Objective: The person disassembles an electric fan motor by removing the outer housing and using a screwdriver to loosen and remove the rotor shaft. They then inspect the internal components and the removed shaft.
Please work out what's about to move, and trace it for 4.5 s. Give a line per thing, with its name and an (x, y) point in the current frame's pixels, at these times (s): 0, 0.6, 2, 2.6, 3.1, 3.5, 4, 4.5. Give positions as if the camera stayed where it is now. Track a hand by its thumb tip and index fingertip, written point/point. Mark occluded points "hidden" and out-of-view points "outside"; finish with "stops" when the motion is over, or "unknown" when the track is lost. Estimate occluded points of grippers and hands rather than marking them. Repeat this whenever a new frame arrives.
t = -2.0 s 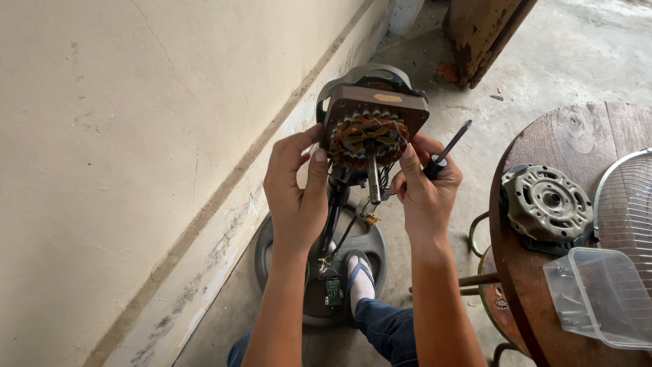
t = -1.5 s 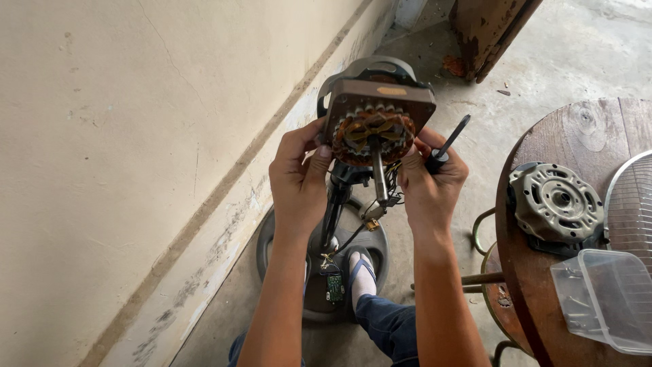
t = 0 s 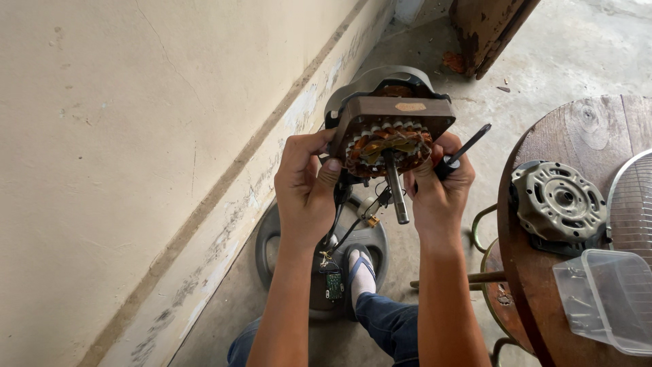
black-handled screwdriver: (461, 152) (465, 147) (440, 153) (439, 150) (445, 145) (445, 151) (450, 146) (452, 147)
left hand: (339, 157)/(334, 135) (340, 154)/(334, 129) (332, 152)/(328, 130) (344, 166)/(326, 125) (351, 162)/(350, 147) (350, 164)/(349, 149) (352, 167)/(351, 158) (352, 166)/(349, 153)
right hand: (419, 154)/(419, 142) (421, 151)/(422, 135) (400, 171)/(448, 114) (389, 152)/(422, 125) (395, 151)/(422, 129) (393, 151)/(416, 135) (399, 151)/(422, 130) (398, 147)/(420, 130)

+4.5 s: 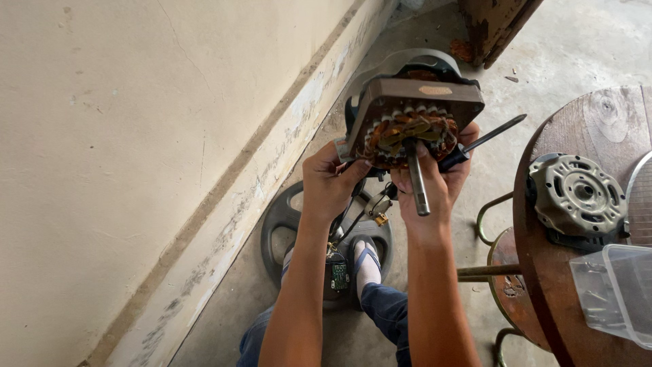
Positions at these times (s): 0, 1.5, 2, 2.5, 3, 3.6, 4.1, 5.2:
fan motor assembly with copper windings: (414, 112) (418, 126) (424, 121) (421, 120) (412, 141) (436, 136) (435, 116) (433, 129)
black-handled screwdriver: (479, 143) (484, 152) (490, 150) (488, 153) (485, 160) (498, 95) hidden (497, 85)
left hand: (370, 160)/(366, 146) (371, 161)/(369, 149) (372, 161)/(370, 153) (371, 157)/(368, 151) (365, 158)/(366, 148) (372, 160)/(369, 150) (374, 153)/(368, 145) (367, 146)/(362, 133)
right hand: (423, 141)/(445, 124) (446, 160)/(439, 120) (456, 155)/(432, 130) (456, 155)/(437, 127) (444, 170)/(423, 140) (455, 144)/(428, 105) (444, 113)/(421, 94) (453, 122)/(424, 105)

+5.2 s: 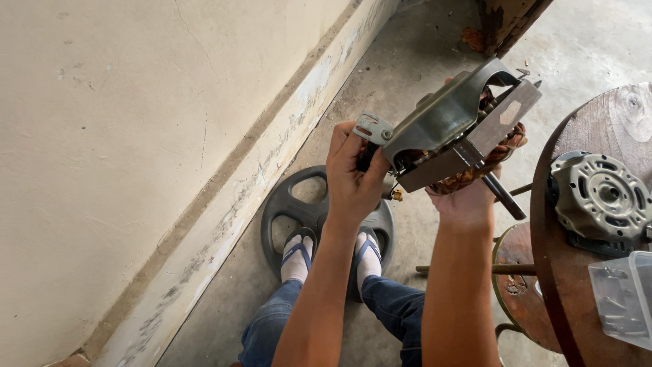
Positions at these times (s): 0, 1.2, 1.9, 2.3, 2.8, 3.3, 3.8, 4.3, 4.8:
fan motor assembly with copper windings: (461, 131) (465, 101) (475, 97) (467, 108) (460, 93) (461, 82) (457, 83) (456, 82) (450, 90)
black-handled screwdriver: (536, 86) hidden hidden (435, 178) (512, 103) (516, 100) (513, 111) (518, 102) (512, 105)
left hand: (388, 145)/(383, 132) (392, 144)/(385, 136) (389, 136)/(381, 111) (385, 143)/(372, 109) (382, 134)/(367, 104) (389, 153)/(386, 121) (395, 158)/(379, 140) (392, 161)/(377, 143) (391, 151)/(385, 116)
right hand: (483, 124)/(452, 104) (469, 107)/(443, 80) (467, 101)/(450, 81) (483, 126)/(460, 123) (492, 109)/(465, 95) (491, 102)/(466, 89) (496, 100)/(459, 103) (497, 91)/(455, 109) (498, 99)/(445, 118)

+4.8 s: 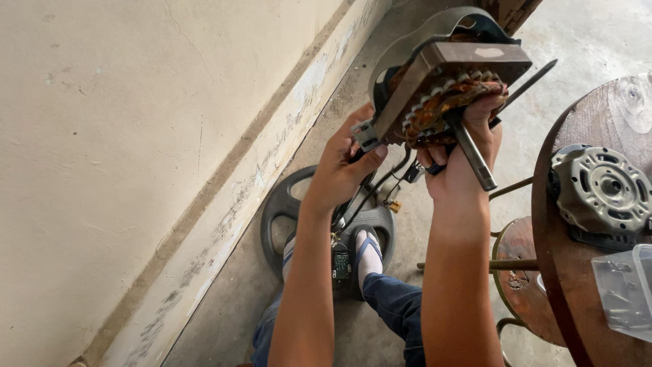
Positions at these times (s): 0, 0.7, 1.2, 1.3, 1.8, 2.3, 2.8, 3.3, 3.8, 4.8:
fan motor assembly with copper windings: (448, 84) (445, 88) (448, 87) (447, 86) (444, 95) (447, 84) (454, 72) (452, 74) (522, 55) (476, 132)
black-handled screwdriver: (512, 99) (507, 108) (509, 106) (509, 106) (516, 113) (525, 96) (529, 91) (525, 93) (489, 148) (553, 142)
left hand: (387, 147)/(382, 111) (401, 159)/(363, 123) (381, 147)/(369, 134) (380, 148)/(368, 133) (382, 137)/(377, 129) (365, 125)/(366, 116) (380, 143)/(372, 110) (385, 144)/(367, 119) (382, 128)/(360, 87) (384, 199)/(384, 176)
right hand: (498, 93)/(443, 113) (486, 109)/(446, 125) (488, 109)/(446, 124) (488, 109)/(447, 125) (480, 127)/(449, 120) (491, 108)/(444, 121) (504, 95)/(448, 115) (504, 94)/(450, 106) (560, 94)/(491, 108) (518, 151)/(484, 146)

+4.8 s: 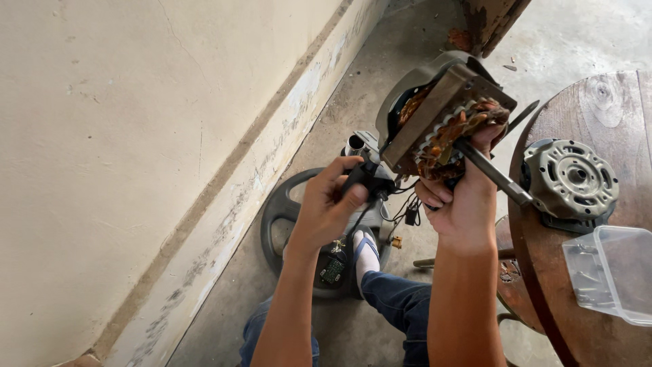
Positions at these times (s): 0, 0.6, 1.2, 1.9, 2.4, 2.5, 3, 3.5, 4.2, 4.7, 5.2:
fan motor assembly with copper windings: (444, 120) (432, 145) (440, 142) (441, 144) (439, 144) (438, 143) (416, 165) (425, 236) (376, 321) (370, 326) (374, 356)
black-handled screwdriver: (511, 125) (496, 145) (504, 141) (503, 142) (505, 142) (503, 140) (483, 155) (510, 232) (476, 361) (487, 354) (447, 359)
left hand: (365, 186)/(366, 166) (377, 190)/(396, 189) (360, 174)/(396, 199) (388, 189)/(395, 169) (397, 201)/(385, 147) (396, 206)/(367, 139) (405, 218)/(402, 183) (430, 275)/(375, 223) (359, 332)/(371, 312) (343, 340)/(380, 328) (356, 342)/(404, 345)
right hand: (482, 135)/(452, 133) (481, 144)/(437, 166) (490, 142)/(442, 149) (487, 144)/(442, 156) (486, 143)/(444, 159) (481, 141)/(441, 160) (455, 163)/(422, 172) (473, 250)/(439, 213) outside/(428, 316) (424, 359)/(428, 322) outside/(400, 322)

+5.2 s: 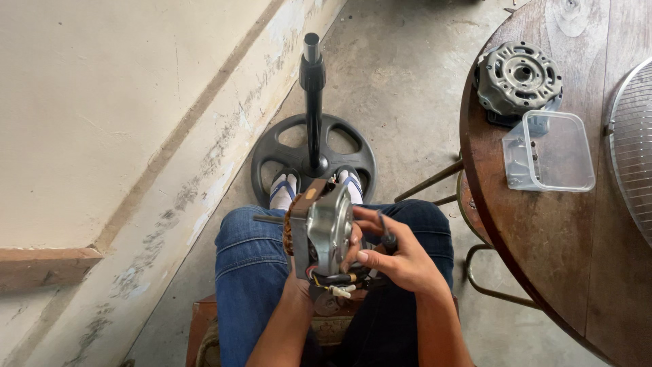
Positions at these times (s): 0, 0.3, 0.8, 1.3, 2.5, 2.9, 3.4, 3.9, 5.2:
fan motor assembly with copper windings: (320, 228) (315, 227) (296, 204) (290, 194) (363, 210) (413, 219) (554, 243) (642, 272) (609, 266)
black-handled screwdriver: (386, 232) (371, 250) (376, 260) (426, 232) (407, 209) (471, 229) (630, 271) outside outside
left hand: (304, 217)/(347, 219) (305, 221)/(346, 234) (265, 213)/(318, 203) (275, 208)/(306, 197) (356, 228)/(351, 210) (405, 250)/(384, 208) (553, 281)/(531, 208) outside/(597, 225) (570, 326)/(588, 254)
right hand: (356, 257)/(350, 210) (358, 292)/(344, 238) (362, 275)/(366, 270) (410, 248)/(394, 243) (380, 217)/(382, 199) (434, 232)/(430, 216) (587, 260)/(562, 237) outside/(646, 305) outside/(644, 294)

